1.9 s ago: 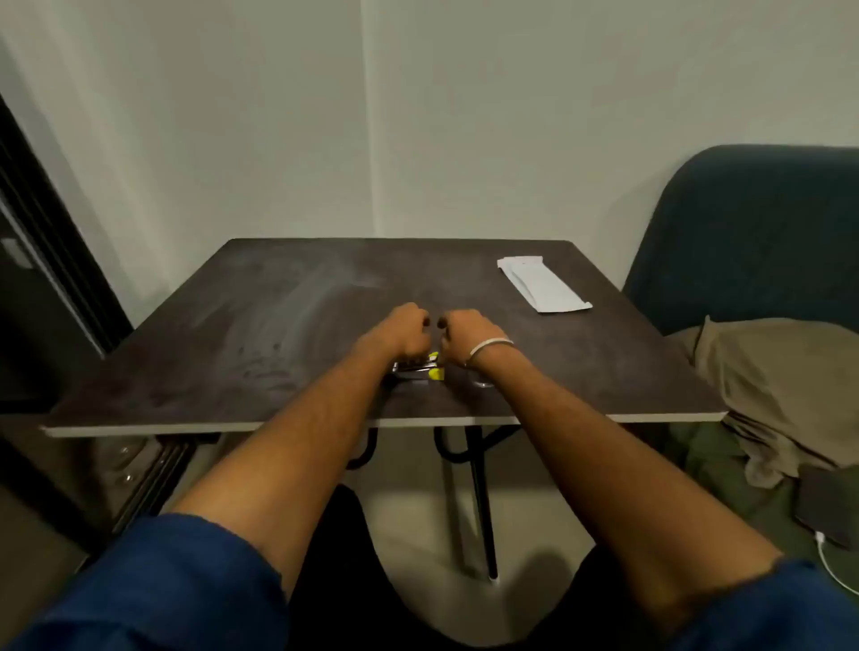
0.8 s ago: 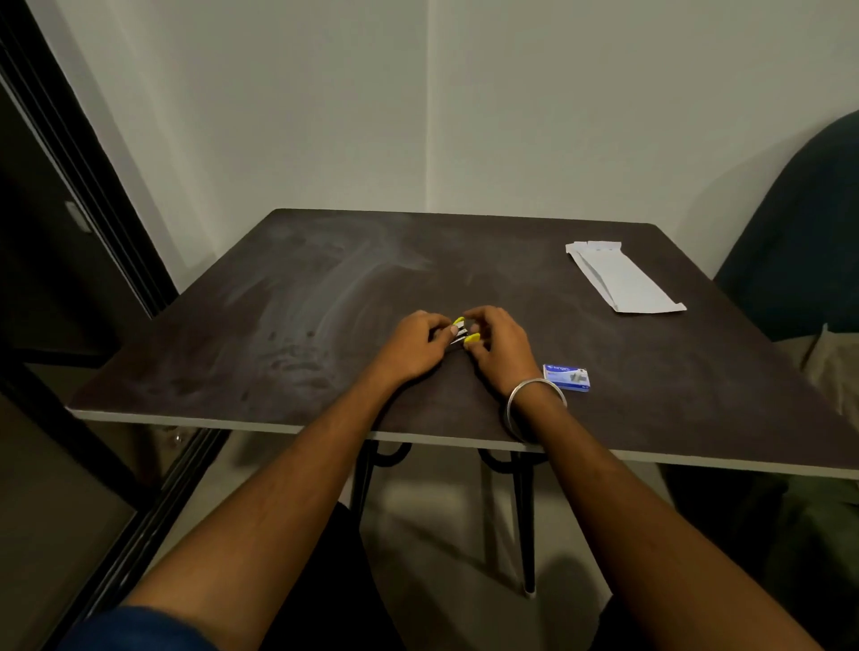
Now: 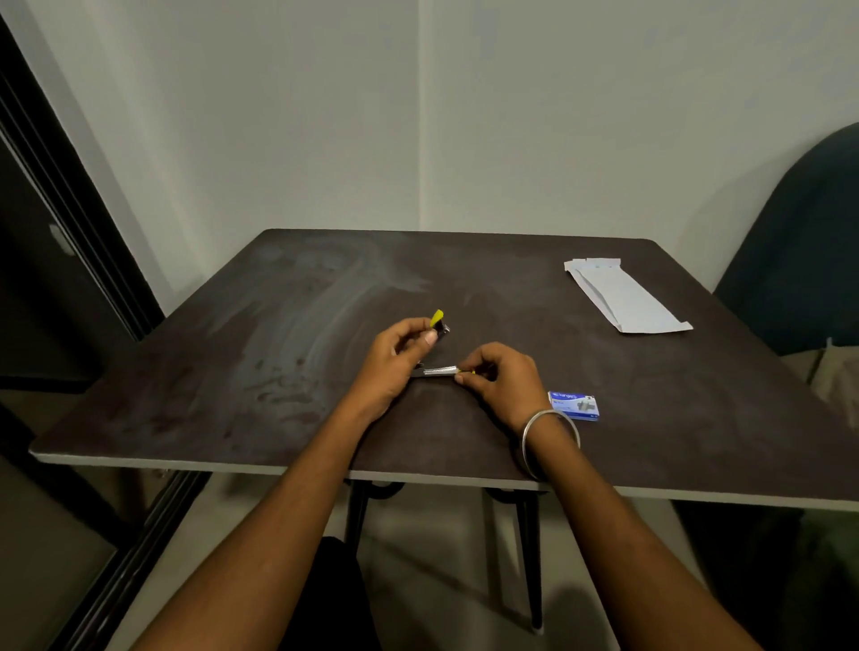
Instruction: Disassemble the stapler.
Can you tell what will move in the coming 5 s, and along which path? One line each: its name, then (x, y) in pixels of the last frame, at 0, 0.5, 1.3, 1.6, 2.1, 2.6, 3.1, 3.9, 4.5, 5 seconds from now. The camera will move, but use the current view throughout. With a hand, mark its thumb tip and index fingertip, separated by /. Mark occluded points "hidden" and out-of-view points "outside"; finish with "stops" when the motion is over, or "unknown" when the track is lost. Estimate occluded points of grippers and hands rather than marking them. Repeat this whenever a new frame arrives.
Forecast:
metal stapler with yellow tips: (429, 360) (426, 358) (427, 357) (429, 357) (414, 360) (404, 364) (403, 367) (416, 374) stops
left hand: (438, 336)/(444, 327) (428, 332)/(434, 320) (428, 334)/(435, 322) (422, 330)/(431, 320) (406, 325)/(415, 314) (389, 330)/(379, 323) (383, 346)/(371, 326) (412, 376)/(402, 349) (419, 390)/(405, 361) (423, 389)/(411, 361)
right hand: (457, 376)/(460, 371) (457, 352)/(459, 340) (434, 333)/(437, 330) (443, 340)/(445, 335) (451, 360)/(457, 357) (457, 379)/(459, 375) (457, 389)/(460, 376) (472, 379)/(466, 366) (464, 384)/(454, 376) (449, 378)/(436, 357)

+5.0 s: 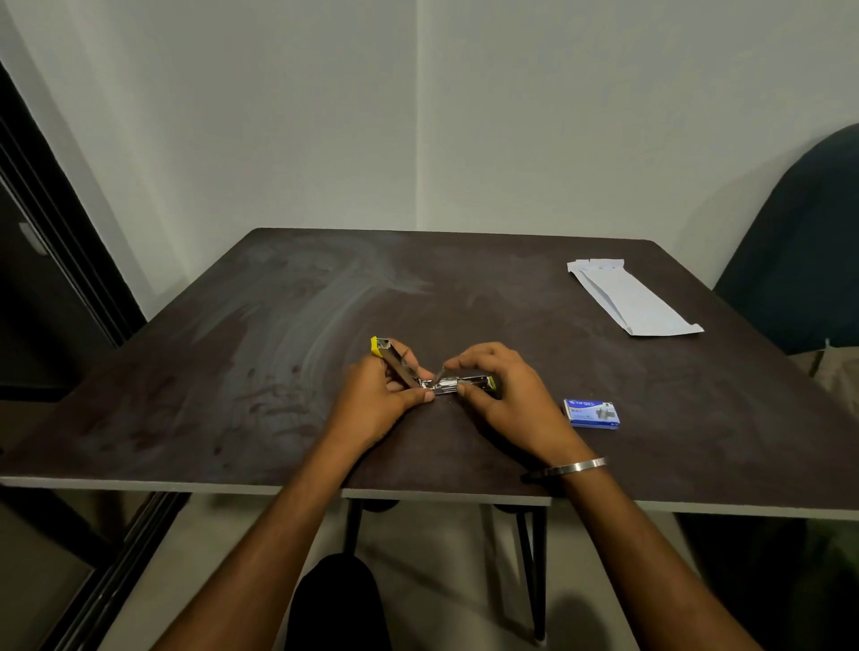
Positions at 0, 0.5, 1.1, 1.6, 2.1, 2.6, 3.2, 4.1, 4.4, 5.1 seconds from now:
left hand: (430, 397)/(417, 368) (435, 397)/(429, 375) (437, 398)/(432, 378) (436, 398)/(432, 377) (437, 398)/(433, 376) (436, 399)/(431, 375) (436, 397)/(431, 377) (432, 392)/(428, 360) (409, 383)/(403, 350) (390, 393)/(388, 366)
right hand: (458, 386)/(444, 364) (455, 379)/(424, 353) (517, 385)/(487, 377) (494, 380)/(472, 374) (482, 365)/(459, 369) (462, 380)/(437, 379) (463, 370)/(460, 376) (492, 438)/(487, 437) (520, 430)/(515, 422) (602, 430)/(596, 400)

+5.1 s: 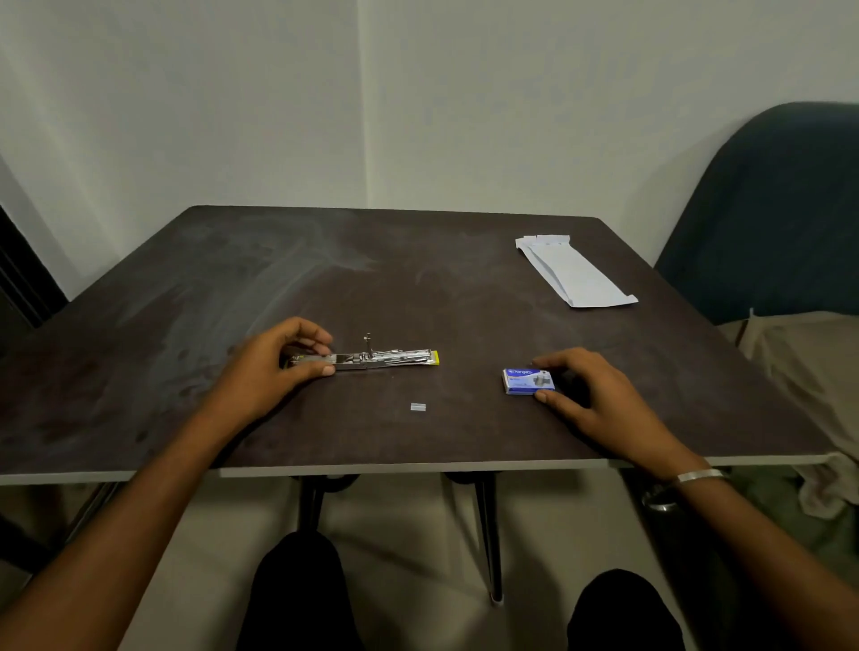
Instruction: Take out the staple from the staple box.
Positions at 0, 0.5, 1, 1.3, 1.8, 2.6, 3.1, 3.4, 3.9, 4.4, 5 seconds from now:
left hand: (331, 371)/(328, 343) (454, 408)/(462, 394) (522, 389)/(510, 360) (523, 390)/(516, 367) (526, 391)/(520, 366) (512, 389)/(515, 369) stops
right hand: (538, 396)/(534, 369) (541, 395)/(536, 366) (539, 393)/(559, 382) (541, 394)/(552, 387) (541, 395)/(552, 368) (559, 390)/(550, 365) (537, 376)/(529, 367) (521, 370)/(513, 368) (527, 377)/(510, 368) (524, 368)/(512, 366) (522, 366)/(516, 367)

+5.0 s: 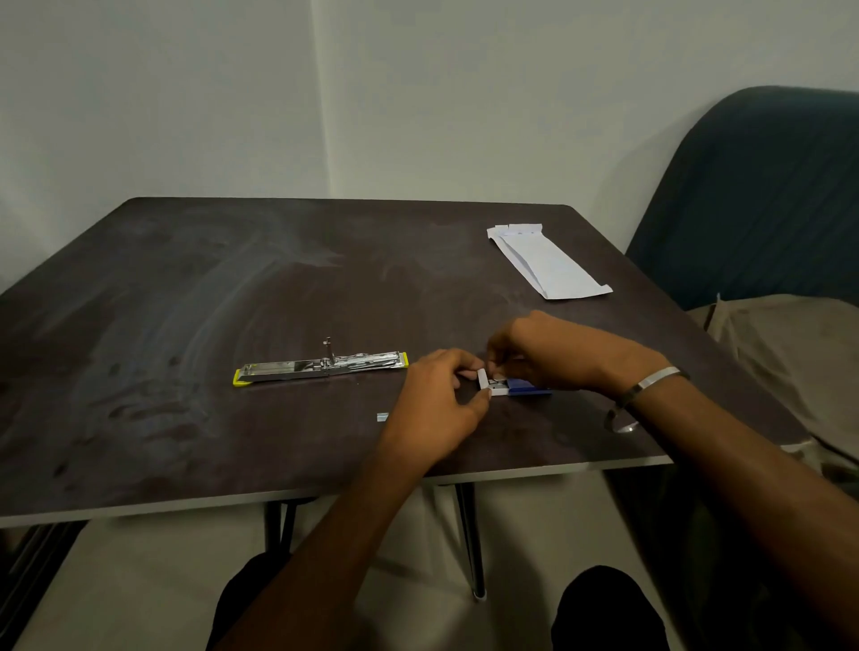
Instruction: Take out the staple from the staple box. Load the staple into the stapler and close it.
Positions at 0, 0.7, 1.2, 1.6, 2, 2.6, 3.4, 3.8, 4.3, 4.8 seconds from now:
thin strip of staples: hidden hidden hidden hidden (504, 345) (482, 344) (363, 351) (357, 355) stops
left hand: (487, 387)/(486, 366) (487, 387)/(484, 367) (489, 387)/(485, 364) (490, 387)/(484, 365) (495, 388)/(483, 367) (473, 386)/(477, 371) (302, 368)/(300, 351) (329, 368)/(321, 341) (332, 361)/(330, 350) (332, 361)/(333, 351)
right hand: (496, 366)/(491, 366) (487, 373)/(480, 364) (487, 372)/(481, 363) (488, 367)/(494, 363) (501, 352)/(503, 344) (482, 346)/(479, 332) (370, 352)/(368, 342) (367, 352)/(362, 344) (373, 353)/(361, 353) (371, 358)/(360, 351)

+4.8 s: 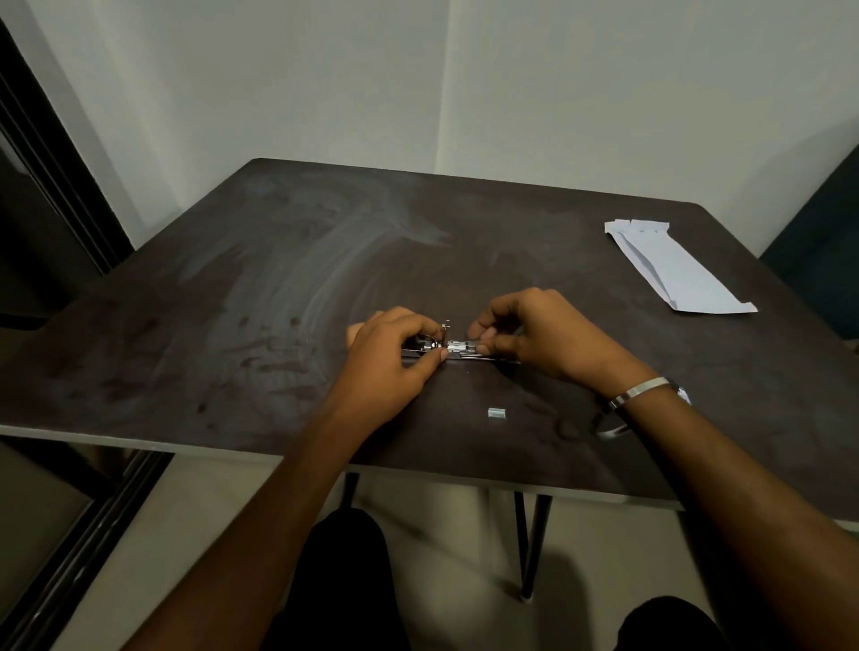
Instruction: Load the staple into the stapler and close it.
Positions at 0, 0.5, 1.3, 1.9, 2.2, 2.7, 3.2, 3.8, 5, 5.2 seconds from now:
metal stapler with yellow tips: (440, 350) (441, 351) (441, 350) (442, 349) (444, 350) (461, 350) (435, 348) (440, 346) (515, 330) (516, 333)
left hand: (446, 346)/(448, 335) (446, 346)/(448, 334) (449, 343)/(449, 322) (445, 341)/(448, 329) (446, 343)/(448, 322) (446, 341)/(468, 331) (433, 349)/(430, 336) (421, 352)/(415, 317) (520, 362)/(497, 346) (534, 369)/(505, 351)
right hand: (484, 348)/(473, 339) (485, 352)/(472, 341) (494, 359)/(490, 345) (496, 356)/(497, 341) (499, 356)/(500, 348) (513, 362)/(512, 328) (507, 357)/(497, 342) (515, 347)/(506, 321) (493, 364)/(524, 294) (490, 359)/(517, 296)

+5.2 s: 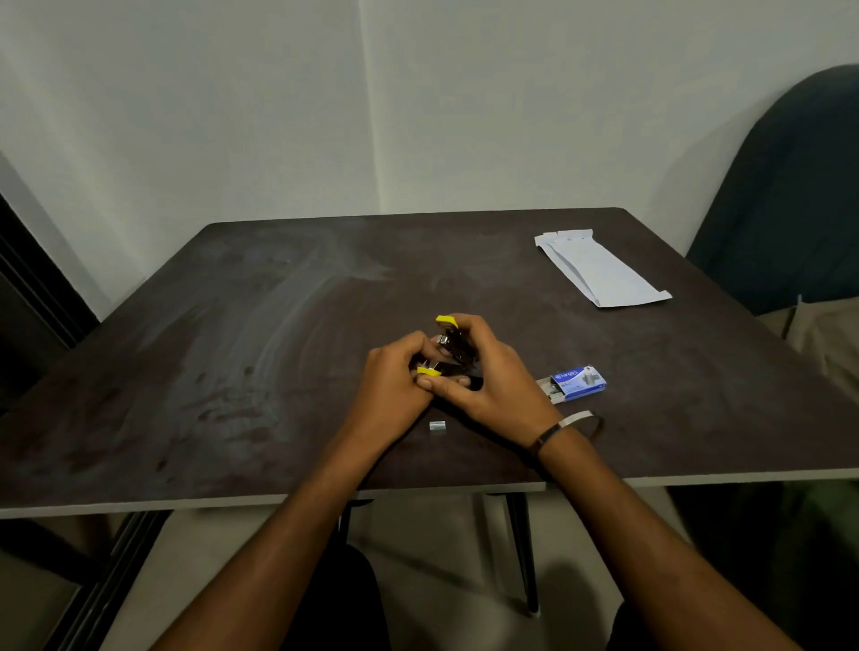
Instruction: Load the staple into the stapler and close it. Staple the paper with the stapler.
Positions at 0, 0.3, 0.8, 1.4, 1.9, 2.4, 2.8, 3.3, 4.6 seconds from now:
metal stapler with yellow tips: (450, 350) (450, 345) (448, 349) (573, 278) (664, 341) (660, 340) (663, 339) (631, 343) (477, 376)
folded white paper: (599, 270) (599, 270) (599, 270) (599, 270) (599, 270) (605, 264) (589, 259) (567, 262) (436, 308)
left hand: (466, 380)/(439, 368) (445, 372)/(428, 377) (459, 371)/(435, 372) (561, 315)/(561, 311) (613, 306)/(599, 306) (619, 296)/(581, 288) (612, 284)/(586, 285) (569, 288)/(577, 265) (439, 347)/(447, 327)
right hand: (420, 377)/(439, 318) (431, 357)/(437, 324) (429, 362)/(434, 328) (556, 288)/(565, 263) (681, 295)/(653, 322) (679, 292)/(651, 320) (678, 291)/(652, 319) (632, 290)/(599, 321) (459, 325)/(444, 363)

